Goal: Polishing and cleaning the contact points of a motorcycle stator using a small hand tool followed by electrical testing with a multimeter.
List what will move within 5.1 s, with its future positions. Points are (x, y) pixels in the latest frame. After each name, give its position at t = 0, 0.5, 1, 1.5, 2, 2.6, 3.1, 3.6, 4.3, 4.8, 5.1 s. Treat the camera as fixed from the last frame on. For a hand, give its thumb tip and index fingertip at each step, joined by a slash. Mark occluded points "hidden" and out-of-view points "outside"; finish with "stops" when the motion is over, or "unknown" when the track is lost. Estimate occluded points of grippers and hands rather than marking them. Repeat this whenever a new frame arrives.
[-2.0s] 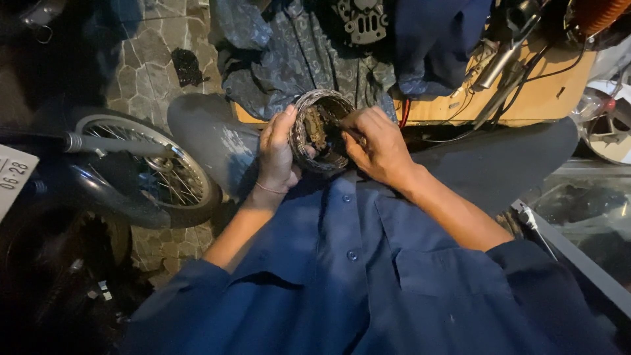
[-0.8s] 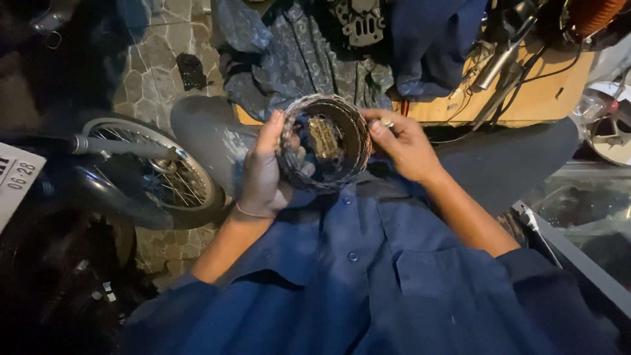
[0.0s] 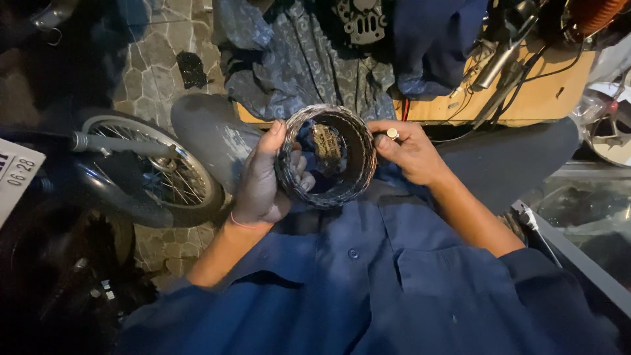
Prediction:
stator ring with rectifier: (326, 156) (330, 155) (335, 148) (333, 112) (327, 121) (335, 98) (323, 113) (339, 122) (339, 127) (357, 130) (365, 130)
small metal hand tool: (391, 134) (391, 134) (375, 133) (383, 119) (384, 114) (389, 118) (386, 115) (399, 121) (397, 125) (386, 108) (379, 99)
left hand: (278, 119)/(283, 154) (283, 117)/(292, 151) (339, 109)/(329, 126) (328, 140)/(294, 95) (303, 139)/(307, 83) (317, 129)/(284, 99) (302, 149)/(293, 106) (284, 136)/(291, 105) (281, 119)/(294, 108) (298, 144)/(291, 125) (310, 155)/(298, 135)
right hand: (373, 140)/(362, 133) (376, 137)/(359, 135) (348, 146)/(353, 109) (356, 120)/(362, 112) (359, 142)/(362, 96) (348, 127)/(364, 116) (365, 144)/(371, 100) (372, 139)/(369, 106) (371, 147)/(369, 113) (396, 147)/(374, 110) (426, 145)/(400, 110)

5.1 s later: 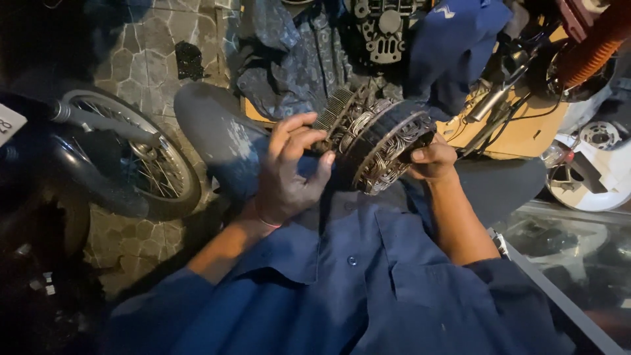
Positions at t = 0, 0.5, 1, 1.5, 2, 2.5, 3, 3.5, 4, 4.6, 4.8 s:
stator ring with rectifier: (377, 138) (344, 105) (307, 98) (326, 103) (338, 98) (341, 95) (349, 101) (353, 100) (355, 98) stops
small metal hand tool: (406, 109) (397, 93) (381, 57) (391, 81) (401, 105) stops
dark blue cloth: (454, 54) (454, 54) (454, 54) (454, 54) (471, 10) outside outside (554, 11) stops
left hand: (332, 152)/(326, 130) (313, 114)/(313, 102) (310, 120)/(306, 114) (322, 126)/(310, 110) (315, 127)/(309, 115) (316, 115)/(308, 113) (338, 120)/(309, 110) (346, 126)/(304, 101) (347, 129)/(302, 96) (337, 118)/(300, 95) (336, 117)/(301, 96)
right hand: (422, 161)/(402, 126) (377, 112)/(363, 77) (376, 77)/(375, 60) (371, 90)/(365, 80) (460, 77)/(471, 32) (511, 35)/outside (482, 28)/(481, 2) (468, 10)/outside outside outside (448, 107)/(449, 113)

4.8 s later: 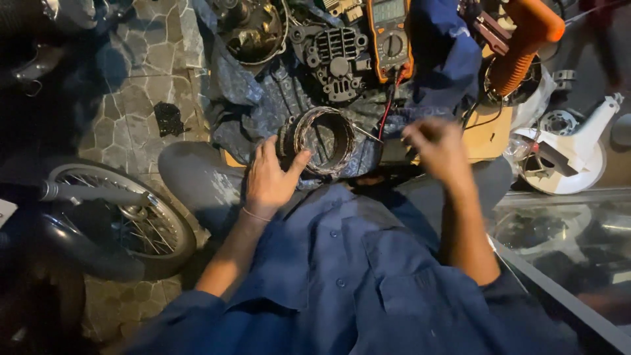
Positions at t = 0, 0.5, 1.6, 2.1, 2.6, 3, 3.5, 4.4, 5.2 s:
stator ring with rectifier: (320, 141) (315, 156) (315, 156) (315, 156) (315, 156) (315, 156) (315, 156) (315, 156) (324, 168)
red multimeter lead: (385, 113) (389, 116) (372, 163) (383, 142) (370, 91) (341, 191) (282, 143) (279, 202) (286, 205)
black multimeter probe: hidden hidden (378, 208) (369, 168) (373, 169) (415, 137) (392, 171) (368, 156) (353, 132)
left hand: (308, 154)/(275, 138) (368, 183)/(359, 166) (376, 176)/(383, 180) (363, 123)/(374, 139) (348, 72)/(367, 86) (358, 169)/(359, 163) (252, 179)/(254, 157) (258, 159)/(262, 158) (261, 153)/(267, 154)
right hand: (407, 130)/(409, 134) (398, 149)/(398, 155) (422, 99)/(418, 103) (414, 153)/(421, 133) (354, 193)/(354, 156) (418, 139)/(401, 135) (376, 184)/(374, 162) (359, 170)/(369, 165) (340, 143)/(343, 137)

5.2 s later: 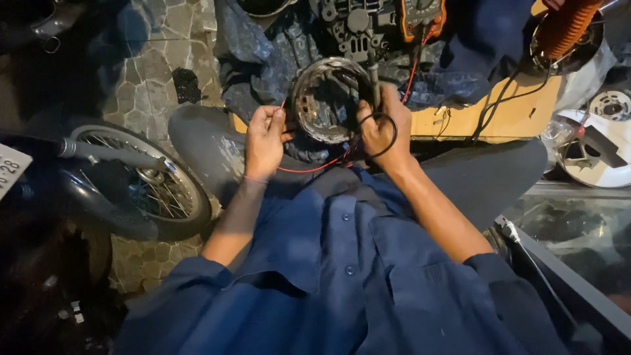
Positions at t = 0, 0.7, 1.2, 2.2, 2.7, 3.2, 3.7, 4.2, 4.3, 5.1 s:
stator ring with rectifier: (331, 101) (304, 83) (326, 98) (342, 105) (344, 110) (347, 112) (345, 112) (349, 113) (350, 113) (331, 108)
red multimeter lead: (301, 170) (301, 174) (304, 172) (305, 171) (308, 173) (306, 172) (305, 172) (297, 179) (298, 178) (294, 152)
black multimeter probe: (376, 89) (348, 40) (372, 80) (388, 86) (390, 93) (388, 103) (391, 97) (394, 99) (394, 98) (344, 140)
left hand: (277, 113)/(283, 114) (285, 118)/(288, 112) (296, 123)/(302, 110) (297, 127)/(302, 117) (293, 129)/(294, 121) (291, 129)/(295, 123) (296, 130)/(294, 126) (299, 125)/(297, 122) (299, 124)/(298, 121) (309, 149)/(313, 142)
right hand: (360, 101)/(364, 94) (353, 73)/(348, 56) (360, 98)/(362, 80) (373, 111)/(376, 97) (371, 117)/(377, 104) (372, 119)/(377, 107) (372, 118)/(384, 106) (392, 115)/(391, 107) (392, 116)/(392, 108) (321, 149)/(319, 150)

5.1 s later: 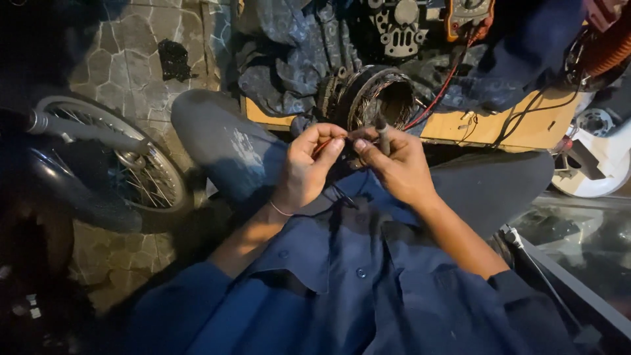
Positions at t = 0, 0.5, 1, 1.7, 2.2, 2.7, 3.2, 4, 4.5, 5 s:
stator ring with rectifier: (373, 101) (373, 101) (373, 101) (378, 107) (382, 107) (378, 106) (371, 108) (354, 110) (368, 109) (359, 94)
red multimeter lead: (325, 145) (331, 150) (336, 159) (313, 115) (314, 116) (302, 162) (303, 156) (310, 151) (307, 142) (315, 147)
black multimeter probe: (383, 136) (390, 129) (373, 145) (417, 120) (423, 116) (428, 95) (422, 102) (425, 125) (408, 123) (405, 110)
left hand: (341, 143)/(344, 135) (345, 146)/(347, 139) (352, 158)/(351, 152) (323, 114)/(320, 111) (324, 114)/(319, 114) (322, 106)/(321, 99) (319, 104)/(320, 98) (316, 103)/(320, 99) (321, 102)/(325, 93) (322, 92)/(326, 90)
right hand: (356, 144)/(354, 144) (354, 150)/(358, 146) (357, 147)/(360, 154) (389, 126)/(390, 135) (396, 120)/(402, 140) (414, 103)/(418, 105) (415, 120)/(418, 99) (413, 131)/(410, 114) (397, 123)/(390, 108) (388, 112)/(388, 96)

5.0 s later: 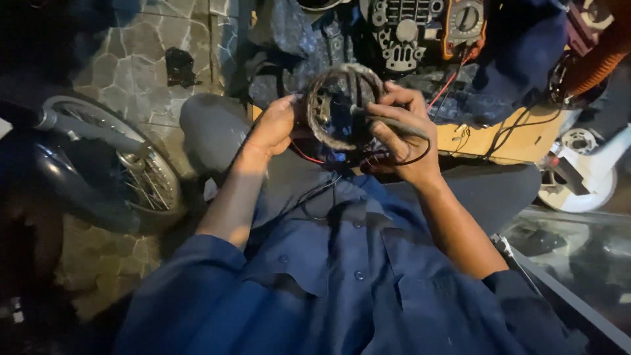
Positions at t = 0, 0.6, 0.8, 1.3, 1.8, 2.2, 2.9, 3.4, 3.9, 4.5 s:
stator ring with rectifier: (345, 106) (343, 95) (343, 95) (340, 104) (351, 92) (351, 91) (350, 99) (354, 96) stops
red multimeter lead: (306, 156) (302, 158) (306, 164) (313, 163) (317, 161) stops
black multimeter probe: (386, 121) (381, 106) (385, 100) (366, 109) (376, 97) (374, 99) (390, 112) (375, 111) stops
right hand: (370, 123)/(370, 108) (364, 110)/(365, 93) (368, 102)/(367, 86) (352, 114)/(350, 95) (366, 104)/(373, 94) (364, 108)/(368, 95) (381, 119)/(380, 99) (368, 109)/(368, 105) stops

